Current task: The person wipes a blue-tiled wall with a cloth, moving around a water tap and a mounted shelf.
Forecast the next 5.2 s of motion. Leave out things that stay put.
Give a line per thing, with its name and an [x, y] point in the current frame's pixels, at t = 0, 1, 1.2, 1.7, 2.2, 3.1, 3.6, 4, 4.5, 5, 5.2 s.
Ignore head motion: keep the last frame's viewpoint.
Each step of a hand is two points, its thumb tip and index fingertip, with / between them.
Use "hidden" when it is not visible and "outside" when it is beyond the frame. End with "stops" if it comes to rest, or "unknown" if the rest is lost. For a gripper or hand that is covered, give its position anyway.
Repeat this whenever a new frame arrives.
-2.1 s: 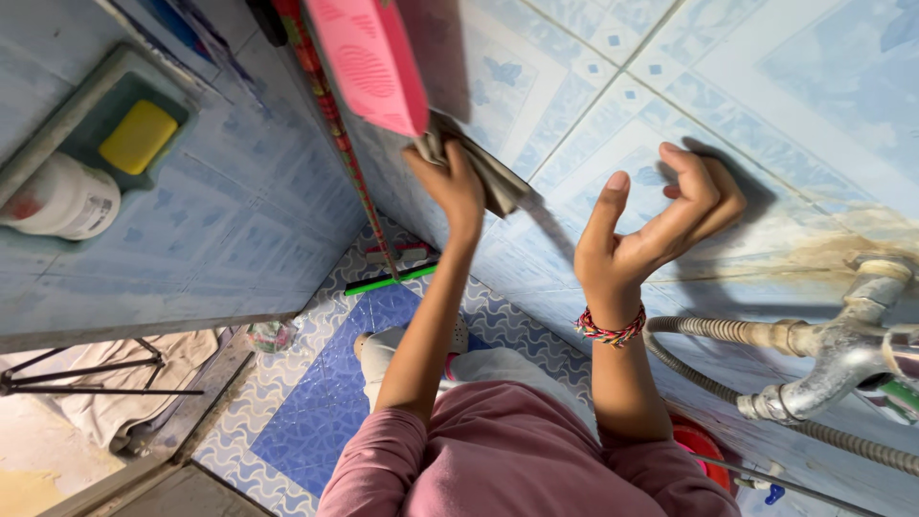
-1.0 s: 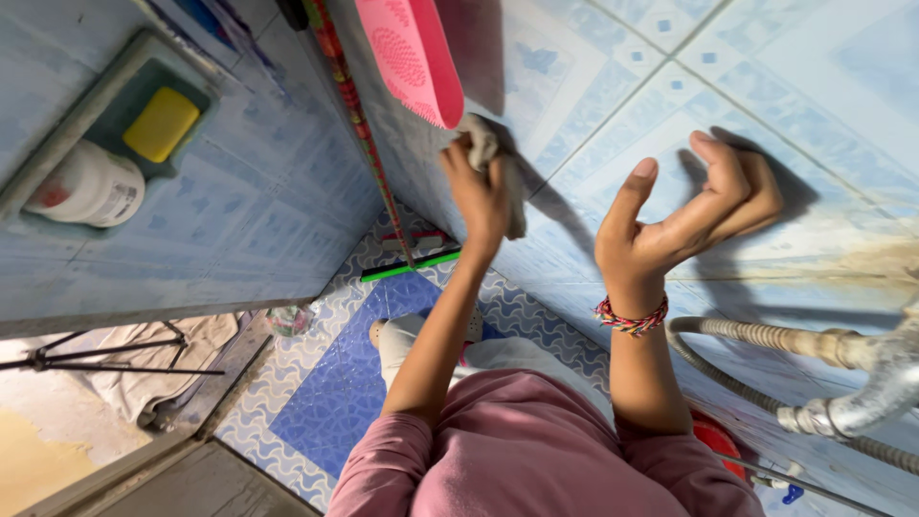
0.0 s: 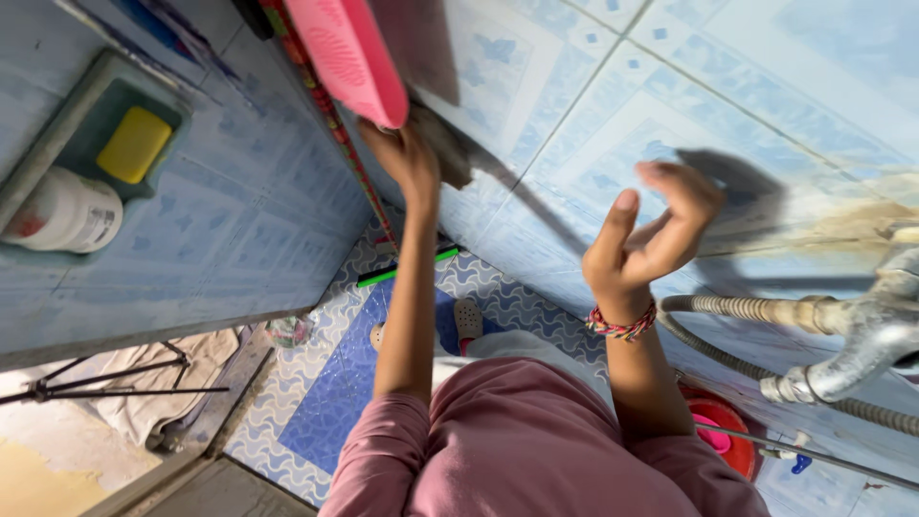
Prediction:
beige cloth: [442, 149] [513, 130] [543, 144] [657, 196] [645, 141] [644, 169] [753, 269] [575, 167] [687, 248] [561, 158] [592, 169]
left hand: [396, 114]/[378, 101] [525, 149]/[504, 131] [539, 154]/[523, 127] [650, 211]/[644, 182] [659, 161]/[646, 129] [656, 196]/[662, 165] [723, 277]/[761, 276] [595, 173]/[586, 158] [684, 260]/[692, 240] [567, 163]/[557, 148] [603, 175]/[578, 148]
right hand: [631, 188]/[649, 170] [611, 231]/[608, 229] [627, 234]/[625, 232] [649, 259]/[656, 252] [699, 295]/[708, 295] [702, 332]/[717, 331] [707, 340]/[723, 338] [707, 336]/[721, 335] [705, 329]/[718, 329] stops

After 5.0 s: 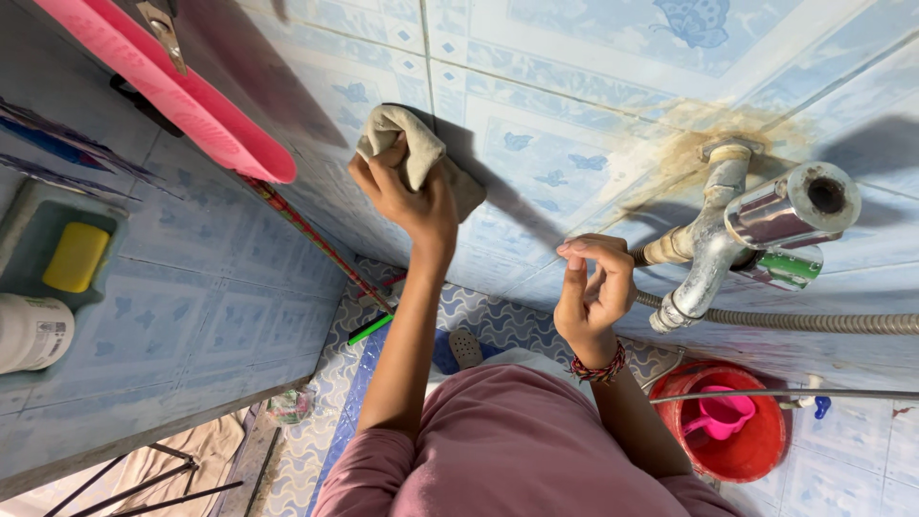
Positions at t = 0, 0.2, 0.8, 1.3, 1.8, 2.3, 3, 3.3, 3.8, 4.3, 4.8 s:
beige cloth: [414, 149] [446, 150] [593, 185] [619, 200] [575, 207] [571, 161] [511, 202] [479, 150] [470, 185] [464, 195] [575, 217]
left hand: [424, 152]/[404, 142] [461, 152]/[425, 137] [593, 202]/[589, 175] [597, 229]/[604, 215] [558, 227]/[570, 215] [582, 181]/[575, 154] [527, 208]/[515, 195] [497, 152]/[473, 141] [496, 188]/[463, 174] [469, 196]/[447, 183] [579, 224]/[578, 218]
right hand: [576, 250]/[579, 246] [576, 250]/[578, 244] [585, 252]/[586, 241] [599, 257]/[592, 246] [602, 254]/[591, 241] [600, 252]/[587, 242] [594, 255]/[582, 248] [589, 255]/[577, 248] [585, 253]/[574, 247] [588, 253]/[577, 246] [607, 274]/[593, 261]

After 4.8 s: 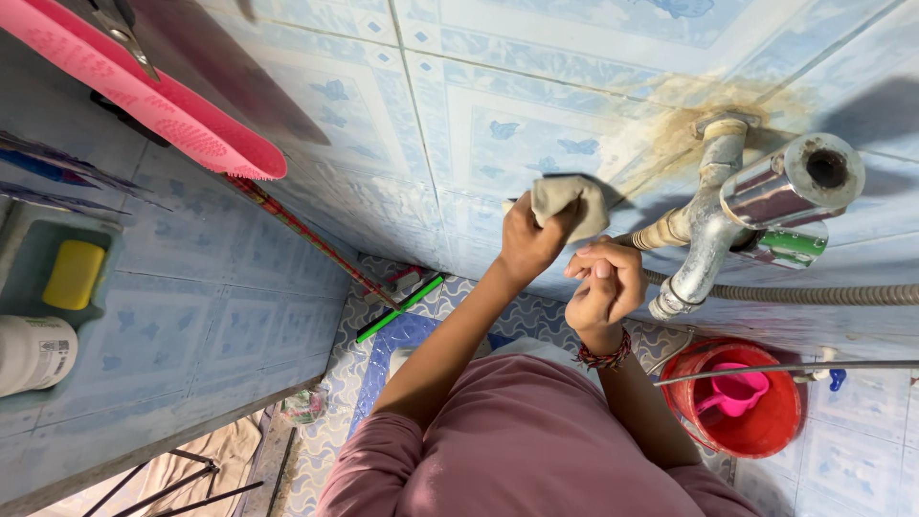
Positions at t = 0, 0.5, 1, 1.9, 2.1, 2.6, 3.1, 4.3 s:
beige cloth: [572, 204] [556, 212] [588, 193] [528, 127] [558, 108] [532, 180] [434, 131] [391, 137]
left hand: [575, 210]/[574, 204] [555, 221]/[561, 207] [584, 204]/[588, 189] [555, 173]/[529, 114] [554, 121]/[536, 89] [533, 191]/[540, 185] [463, 132]/[429, 116] [403, 145]/[370, 121]
right hand: [606, 259]/[591, 247] [611, 252]/[597, 242] [610, 253]/[594, 242] [603, 247]/[588, 238] [601, 247]/[586, 235] [581, 234]/[567, 226] [568, 221]/[553, 214] [526, 197]/[514, 195]

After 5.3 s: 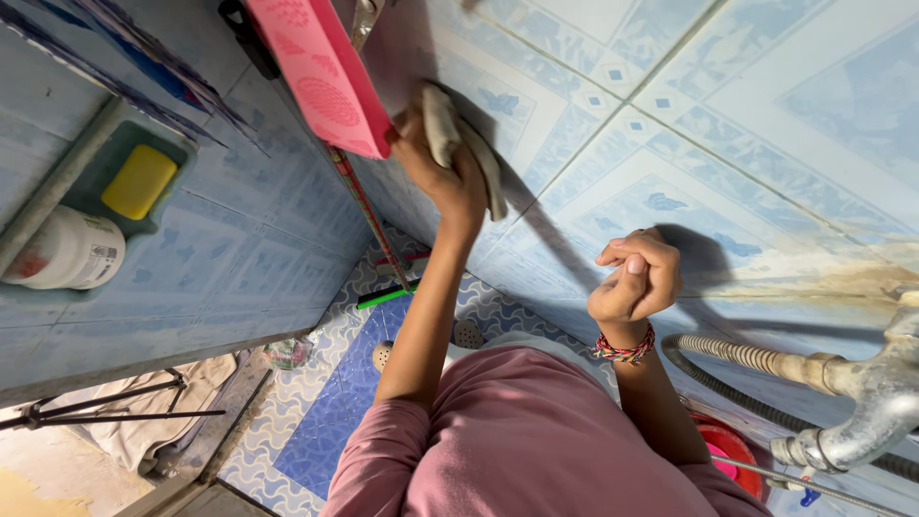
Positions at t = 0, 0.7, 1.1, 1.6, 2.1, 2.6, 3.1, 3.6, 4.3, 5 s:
beige cloth: [457, 141] [490, 149] [492, 164] [458, 125] [445, 67] [612, 128] [561, 72] [831, 238] [742, 183] outside
left hand: [446, 138]/[415, 105] [497, 160]/[468, 128] [498, 169]/[478, 138] [468, 125]/[432, 102] [452, 75]/[417, 31] [603, 137]/[608, 99] [571, 83]/[551, 38] [775, 272]/[848, 229] [727, 181]/[766, 145] outside
right hand: [639, 255]/[625, 239] [631, 249]/[615, 238] [633, 240]/[618, 228] [632, 234]/[618, 221] [611, 223]/[597, 212] [624, 220]/[608, 209] [701, 258]/[684, 242] [723, 282]/[722, 256] [751, 302]/[735, 283] [727, 324]/[710, 309]

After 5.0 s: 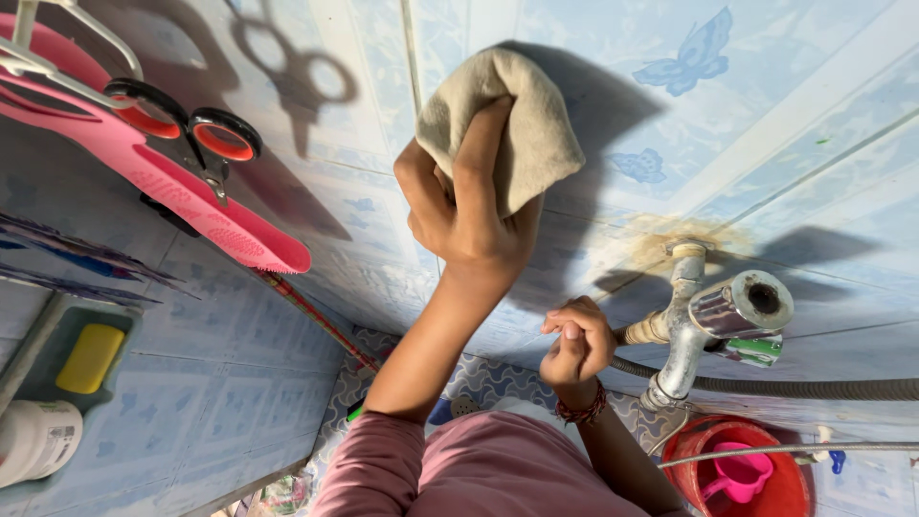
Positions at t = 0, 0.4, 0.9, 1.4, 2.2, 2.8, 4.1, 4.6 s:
beige cloth: [505, 129] [526, 258] [468, 307] [430, 356] [393, 347] [424, 363] [505, 296] [490, 211]
left hand: [550, 131]/[493, 101] [529, 255]/[524, 236] [475, 359]/[456, 309] [404, 363]/[400, 328] [349, 372]/[382, 327] [396, 361]/[428, 313] [505, 359]/[457, 299] [539, 243]/[458, 202]
right hand: [573, 317]/[558, 310] [553, 322]/[542, 313] [484, 322]/[531, 269] [458, 328]/[445, 296] [411, 387]/[398, 362] [423, 350]/[443, 340] [513, 327]/[531, 296] [548, 350]/[580, 294]

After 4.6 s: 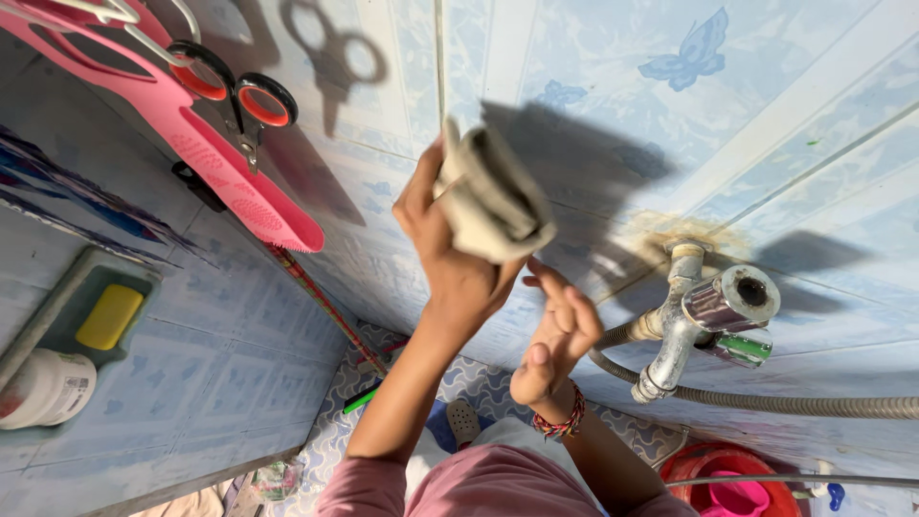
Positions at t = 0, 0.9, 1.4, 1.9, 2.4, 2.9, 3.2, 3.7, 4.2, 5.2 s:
beige cloth: [491, 195] [519, 194] [585, 218] [694, 141] [649, 209] [753, 51] [724, 138] [699, 77] [486, 23] [371, 86]
left hand: [537, 231]/[460, 184] [539, 181]/[503, 182] [588, 208]/[580, 204] [676, 150]/[692, 125] [624, 215]/[660, 225] [730, 57]/[819, 17] [687, 142]/[752, 151] [672, 80]/[727, 51] [506, 39]/[440, 6] [411, 73]/[340, 65]
right hand: [540, 337]/[574, 285] [559, 311]/[586, 283] [569, 318]/[588, 289] [577, 318]/[595, 288] [579, 317]/[594, 286] [575, 308]/[586, 283] [575, 304]/[586, 280] [576, 301]/[585, 279] [562, 304]/[571, 286] [570, 312]/[577, 290]

